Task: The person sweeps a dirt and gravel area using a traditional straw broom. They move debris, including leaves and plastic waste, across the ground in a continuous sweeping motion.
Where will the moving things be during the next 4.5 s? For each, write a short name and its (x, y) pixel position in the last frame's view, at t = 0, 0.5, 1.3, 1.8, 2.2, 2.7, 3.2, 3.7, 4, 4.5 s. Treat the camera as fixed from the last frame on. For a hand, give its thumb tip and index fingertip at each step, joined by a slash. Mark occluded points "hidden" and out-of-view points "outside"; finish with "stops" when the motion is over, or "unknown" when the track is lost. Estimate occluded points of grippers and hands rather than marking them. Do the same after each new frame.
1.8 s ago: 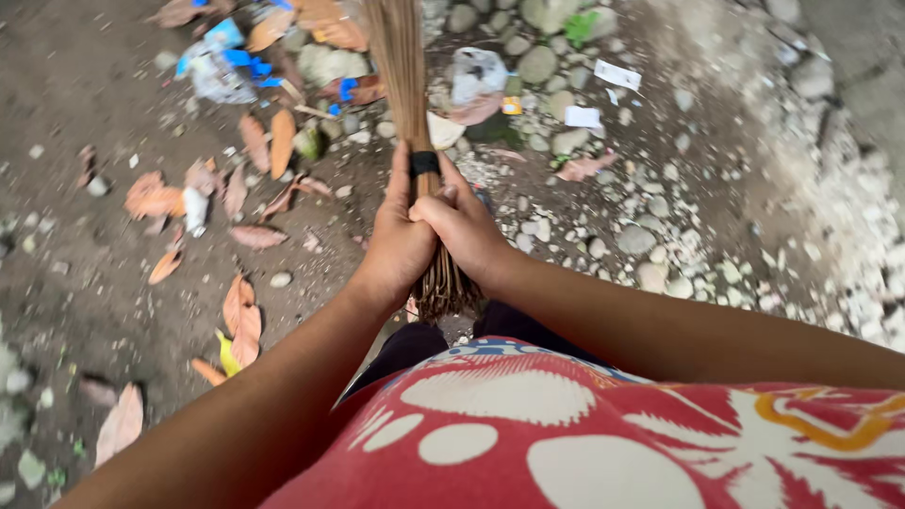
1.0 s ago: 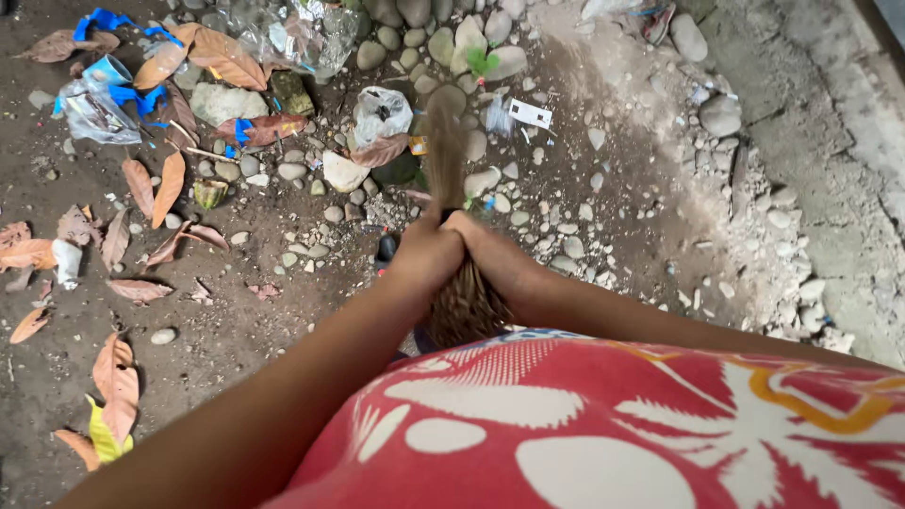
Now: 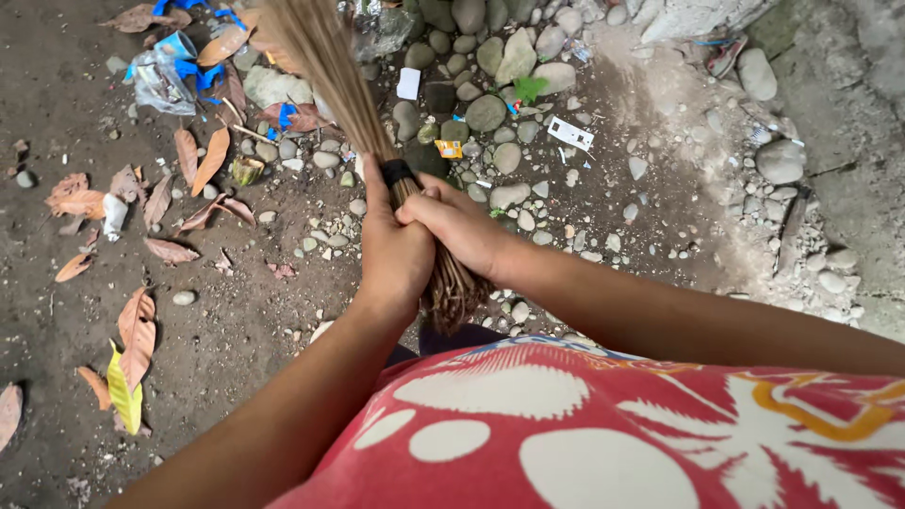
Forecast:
straw broom with black band: (396, 173) (422, 216) (463, 205) (438, 205) (447, 262) (641, 246) (662, 188) (691, 212) (636, 202) (624, 216)
crumpled translucent white plastic bag: (395, 114) (326, 107) (291, 76) stops
white card with black squares: (570, 134) (570, 134) (570, 134) (570, 134) (570, 134) (570, 134) (570, 134) (753, 117) (735, 108) (701, 120)
left hand: (430, 207)/(377, 158) (433, 233)/(427, 196) (478, 231)/(455, 192) (454, 232)/(436, 182) (457, 292)/(443, 238) (638, 264)/(623, 250) (691, 200)/(638, 193) (701, 224)/(698, 222) (657, 223)/(595, 199) (630, 211)/(606, 198)
right hand: (408, 208)/(388, 199) (416, 223)/(406, 255) (468, 209)/(457, 235) (447, 220)/(432, 243) (452, 271)/(433, 291) (653, 252)/(621, 255) (697, 194)/(655, 201) (705, 218)/(677, 236) (664, 210)/(648, 228) (624, 217)/(624, 250)

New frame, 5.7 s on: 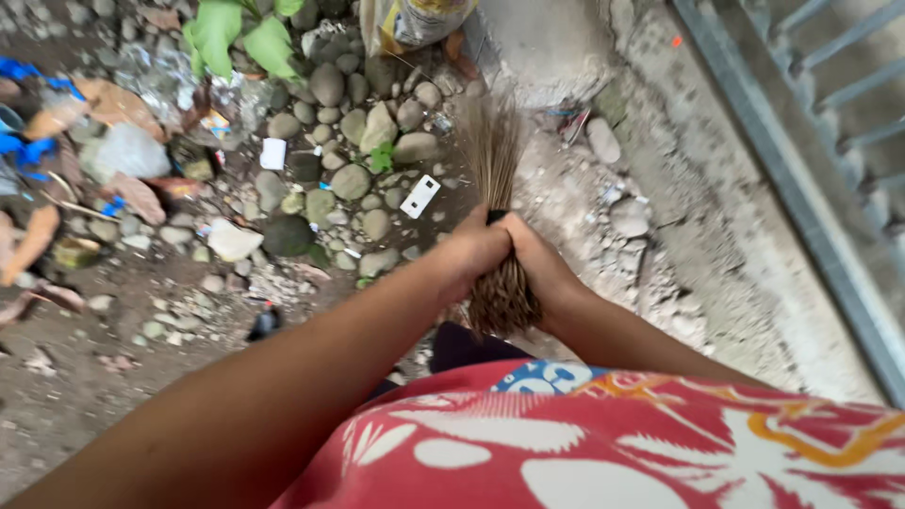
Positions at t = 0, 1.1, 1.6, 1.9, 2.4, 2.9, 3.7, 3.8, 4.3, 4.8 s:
straw broom with black band: (496, 218) (449, 185) (353, 226) (227, 167) (146, 139) (113, 152) (84, 24) (79, 9) (40, 144) outside
small white paper square: (273, 153) (273, 153) (273, 153) (273, 153) (207, 124) outside (66, 140) stops
small orange wrapper: (215, 123) (215, 123) (215, 123) (174, 110) (100, 86) (18, 59) (111, 57) (116, 57) (134, 57) (134, 57)
left hand: (506, 238)/(501, 208) (477, 191)/(417, 187) (369, 220)/(359, 215) (256, 183)/(210, 162) (170, 138)/(149, 139) (129, 152)/(149, 154) (110, 36)/(94, 28) (104, 20)/(61, 8) (44, 119)/(86, 127) (17, 96)/outside
right hand: (504, 224)/(485, 244) (470, 185)/(457, 197) (351, 227)/(365, 257) (230, 177)/(230, 191) (131, 127)/(155, 164) (64, 137)/(81, 170) (64, 11)/(78, 41) (69, 6)/(77, 28) outside outside/(6, 124)

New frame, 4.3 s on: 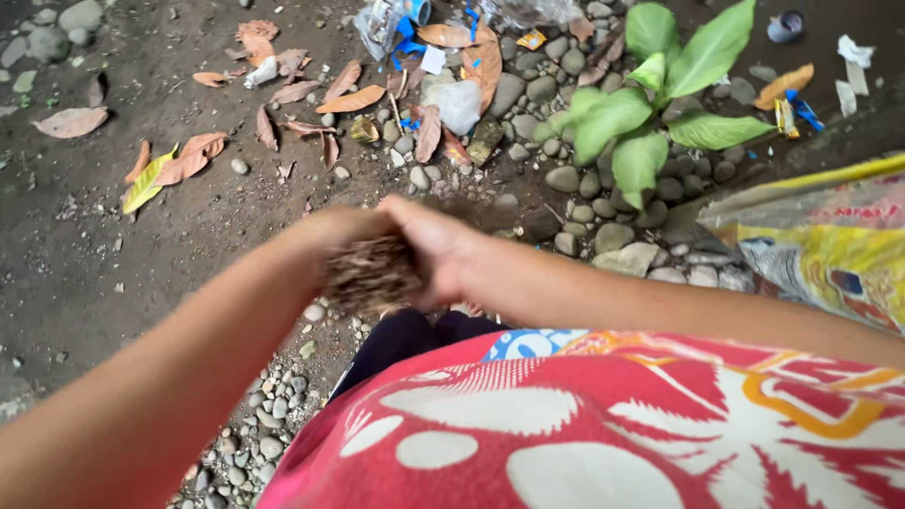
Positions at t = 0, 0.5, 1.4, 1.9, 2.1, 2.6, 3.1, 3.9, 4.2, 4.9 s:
straw broom with black band: (389, 240) (414, 169) (399, 218) (414, 236) (453, 173) (340, 256) (414, 157) (268, 133) (118, 72) (28, 126)
broad orange-brown leaf: (191, 157) (191, 157) (191, 157) (191, 157) (191, 157) (191, 157) (191, 157) (191, 157) (191, 157) outside
reddish-brown leaf: (454, 150) (454, 150) (445, 136) (431, 116) (448, 109) (462, 103) stops
small green fruit husk: (362, 130) (362, 130) (362, 130) (362, 130) (362, 130) (362, 130) (359, 120) hidden hidden (246, 74)
left hand: (411, 225)/(430, 232) (414, 204)/(403, 148) (406, 226)/(402, 200) (429, 222)/(436, 234) (463, 189)/(467, 171) (374, 269)/(337, 260) (421, 169)/(421, 155) (273, 133)/(292, 126) (118, 95)/(116, 73) (53, 126)/(87, 134)
right hand: (366, 212)/(345, 246) (401, 197)/(386, 220) (376, 223)/(357, 253) (406, 216)/(391, 256) (444, 178)/(432, 206) (351, 270)/(347, 289) (409, 168)/(400, 184) (252, 121)/(250, 141) (73, 86)/(122, 102) outside

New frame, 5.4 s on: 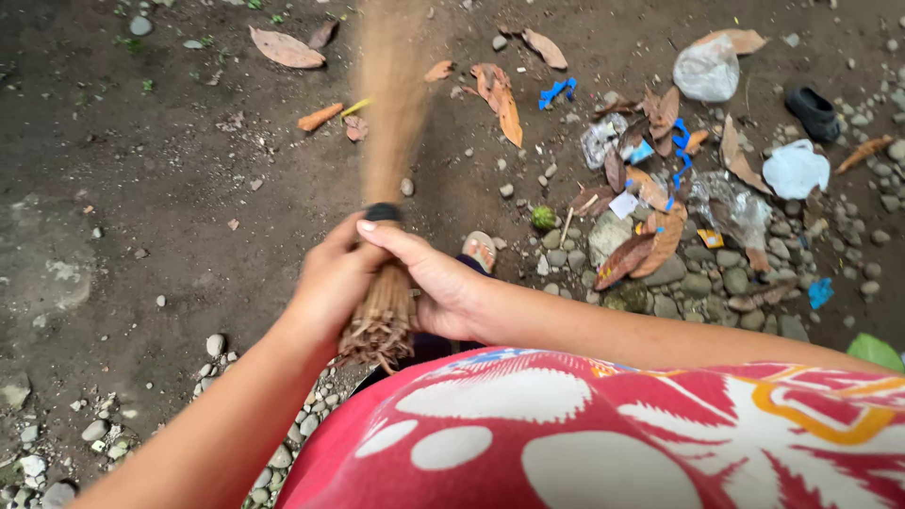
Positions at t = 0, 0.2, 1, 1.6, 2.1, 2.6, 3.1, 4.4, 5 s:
straw broom with black band: (382, 215) (296, 204) (339, 37) outside outside outside outside outside outside
long yellow-green leaf: (356, 106) (396, 77) outside (729, 114) stops
wide pale pink-brown leaf: (287, 49) (287, 49) (287, 49) outside outside (580, 27) stops
left hand: (390, 240)/(392, 217) (313, 210)/(316, 211) (332, 48)/(320, 47) outside/(254, 0) outside outside outside outside outside
right hand: (372, 226)/(365, 247) (395, 194)/(406, 224) (451, 64)/(428, 103) outside outside outside outside outside outside

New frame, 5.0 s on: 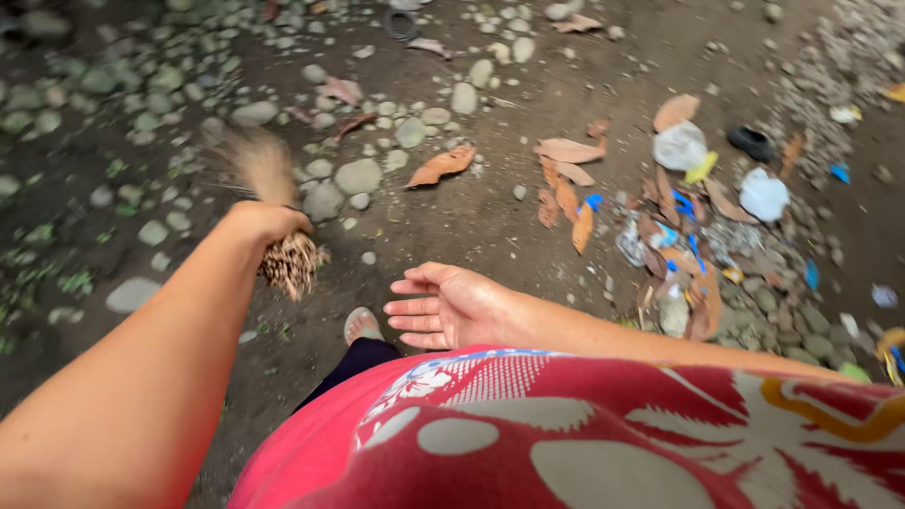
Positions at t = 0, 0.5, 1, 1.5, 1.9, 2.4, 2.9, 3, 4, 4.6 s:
straw broom with black band: (280, 216) (280, 203) (473, 201) (489, 128) (577, 85) outside outside outside outside outside
curled orange-brown leaf: (441, 165) (441, 165) (527, 109) (637, 131) stops
left hand: (316, 225)/(303, 230) (272, 229)/(272, 201) (474, 225)/(473, 215) (510, 145)/(501, 146) (577, 93)/(570, 92) outside outside outside outside outside
right hand: (410, 275)/(397, 291) (398, 243)/(383, 258) (468, 173)/(435, 227) (495, 125)/(470, 148) (558, 85)/(535, 89) outside outside outside outside outside

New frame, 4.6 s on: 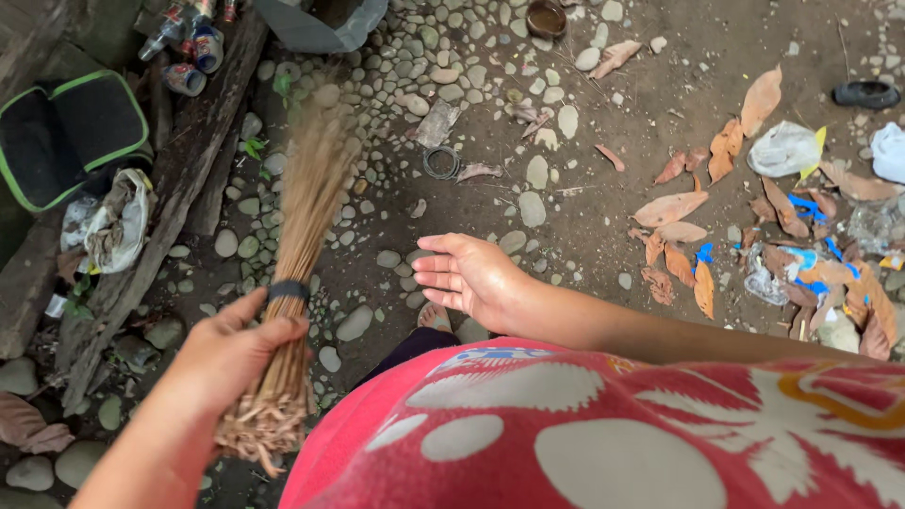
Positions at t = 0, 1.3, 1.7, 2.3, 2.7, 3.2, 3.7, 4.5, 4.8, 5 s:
straw broom with black band: (288, 293) (408, 273) (271, 331) (318, 333) (395, 256) (343, 247) (459, 268) (389, 242) (166, 219) (182, 200)
left hand: (300, 326)/(271, 295) (420, 291)/(415, 278) (295, 370)/(262, 324) (312, 387)/(306, 317) (415, 279)/(398, 259) (344, 289)/(333, 232) (442, 310)/(464, 271) (374, 265)/(380, 241) (195, 238)/(208, 243) (191, 221)/(211, 227)
right hand: (434, 243)/(422, 250) (474, 266)/(462, 273) (468, 262)/(456, 268) (434, 259)/(423, 267) (480, 250)/(467, 255) (477, 252)/(463, 256) (473, 257)/(466, 260) (369, 221)/(379, 267) (117, 202)/(153, 252) (137, 177)/(148, 210)

